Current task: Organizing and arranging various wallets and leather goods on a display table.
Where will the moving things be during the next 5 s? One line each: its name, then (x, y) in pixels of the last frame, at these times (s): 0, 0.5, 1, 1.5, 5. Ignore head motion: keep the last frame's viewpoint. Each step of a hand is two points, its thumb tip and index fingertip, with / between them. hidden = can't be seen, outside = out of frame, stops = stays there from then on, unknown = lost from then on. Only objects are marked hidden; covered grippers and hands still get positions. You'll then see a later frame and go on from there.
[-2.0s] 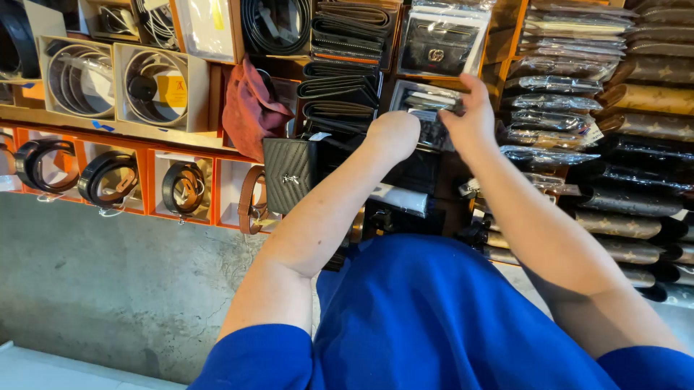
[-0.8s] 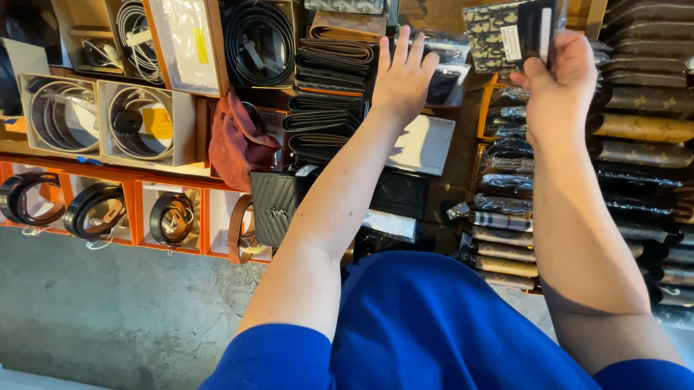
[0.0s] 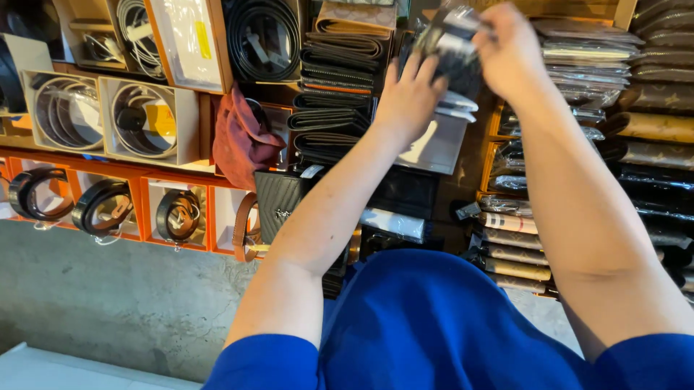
patterned card holders in plastic sleeves: (450, 38) (473, 25) hidden hidden hidden
left hand: (428, 100)/(435, 85) (421, 92)/(439, 65) (425, 98)/(449, 57) (411, 155)/(425, 114) (418, 90)/(463, 60)
right hand: (485, 38)/(484, 19) (509, 17)/(511, 7) unknown

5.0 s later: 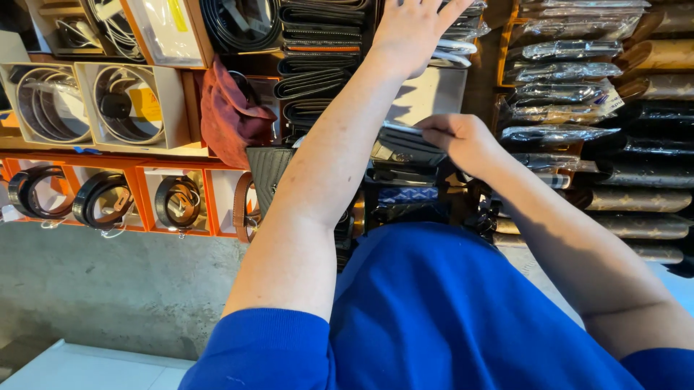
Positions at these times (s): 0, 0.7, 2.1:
orange box of wrapped card holders: (455, 32) (455, 32) outside
wrapped beige card holder with green-red stripe: (410, 143) outside hidden
left hand: (419, 36)/outside (435, 46)/(459, 7) outside
right hand: (428, 137)/(419, 133) outside (442, 35)/outside

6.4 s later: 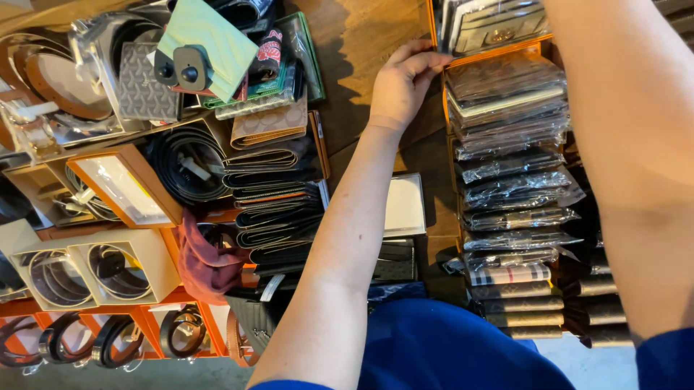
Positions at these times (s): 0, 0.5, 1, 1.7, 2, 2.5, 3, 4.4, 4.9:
orange box of wrapped card holders: (493, 24) (472, 51) (470, 53) (465, 57) (460, 61) stops
shallow white box: (399, 205) (399, 205) (399, 205) (365, 203) (376, 258) (338, 251) (287, 293) (355, 331) (316, 312)
left hand: (440, 67)/(446, 59) (435, 79)/(439, 70) (372, 173)/(358, 140) (301, 305)/(280, 255) (343, 286)/(334, 242) (326, 298)/(304, 259) (325, 332)/(286, 309) (331, 373)/(310, 353) (299, 352)/(281, 328)

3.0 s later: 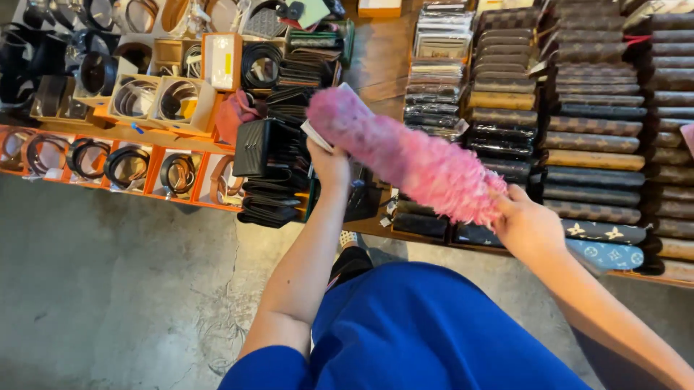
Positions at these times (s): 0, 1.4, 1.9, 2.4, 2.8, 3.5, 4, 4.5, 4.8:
shallow white box: (331, 117) (356, 156) (325, 167) (404, 131) (379, 131) (363, 116) (358, 119) (375, 132) (381, 145)
fluffy pink duster: (418, 163) (604, 101) (607, 78) stops
white checkered wallet with pink lining: (689, 139) (689, 139) (689, 139) (636, 82) (423, 116) (401, 140) (395, 150) (393, 154) (394, 141)
left hand: (342, 145)/(323, 131) (338, 162)/(327, 153) (308, 176)/(297, 169) (376, 143)/(358, 100) (361, 115)/(364, 66) (356, 108)/(351, 74) (344, 91)/(350, 86) (353, 106)/(359, 96) (360, 125)/(363, 102)
right hand: (507, 214)/(498, 188) (589, 140)/(621, 130) unknown

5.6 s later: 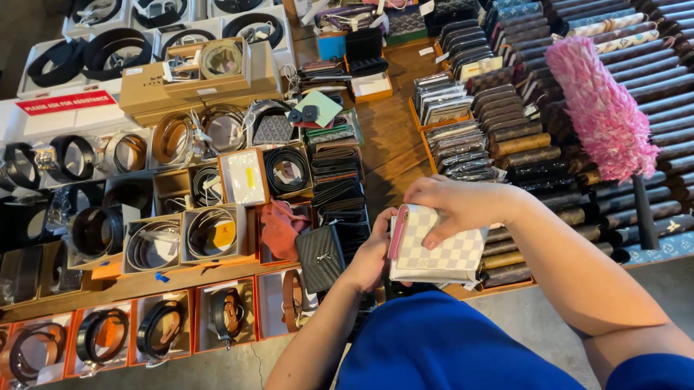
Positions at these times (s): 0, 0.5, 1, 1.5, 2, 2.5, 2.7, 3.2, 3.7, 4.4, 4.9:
shallow white box: (432, 271) (431, 274) (438, 241) (438, 241) (435, 242) (415, 240) (427, 235) (440, 236) (446, 218) (472, 126) (458, 121)
white checkered wallet with pink lining: (436, 242) (446, 242) (428, 202) (415, 208) (473, 167) (466, 211) (469, 195) (484, 200) (482, 196) (512, 122) (484, 114)
left hand: (398, 245)/(400, 211) (408, 235)/(403, 216) (409, 225)/(396, 197) (400, 229)/(391, 201) (405, 248)/(389, 213) (391, 242)/(377, 205) (400, 240)/(390, 199) (418, 238)/(410, 202) (430, 216)/(415, 185) (456, 177)/(438, 155) (346, 146)/(340, 133)
right hand: (430, 251)/(413, 212) (447, 238)/(410, 208) (445, 224)/(434, 180) (425, 219)/(412, 185) (485, 171)/(478, 137) (487, 230)/(485, 189) (491, 209)/(489, 173) (499, 209)/(501, 164) (477, 213)/(477, 184) (516, 116)/(511, 114) (483, 112)/(510, 99)

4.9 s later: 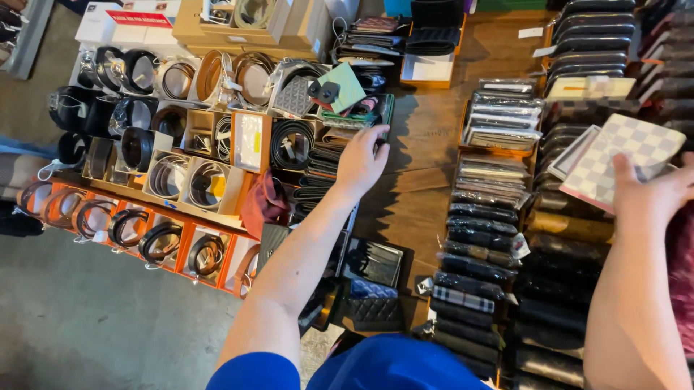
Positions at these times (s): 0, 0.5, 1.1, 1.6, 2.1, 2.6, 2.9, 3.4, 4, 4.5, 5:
white checkered wallet with pink lining: (623, 163) (633, 183) stops
beige card holder with gold emblem: hidden hidden (396, 75) (501, 191) (546, 153) (551, 136) (580, 118) (553, 85) (520, 115) hidden hidden
left hand: (386, 148)/(386, 129) (365, 67)/(362, 72) (369, 97)/(371, 101) (465, 174)/(485, 162) (489, 185)/(485, 169) (479, 163)/(472, 144) (496, 179)/(506, 111) (492, 166)/(507, 124) (495, 153)/(524, 116) (509, 172)/(500, 98) (395, 72)/(395, 62)
right hand: (622, 160)/(683, 161) (431, 188)/(455, 143) (434, 158)/(449, 135) (532, 197)/(517, 166) (560, 173)/(569, 153) (562, 156)/(572, 135) (582, 141)/(599, 121) (565, 103)/(575, 84) (541, 121)/(532, 108) (506, 118)/(519, 93) (496, 129)/(522, 98)

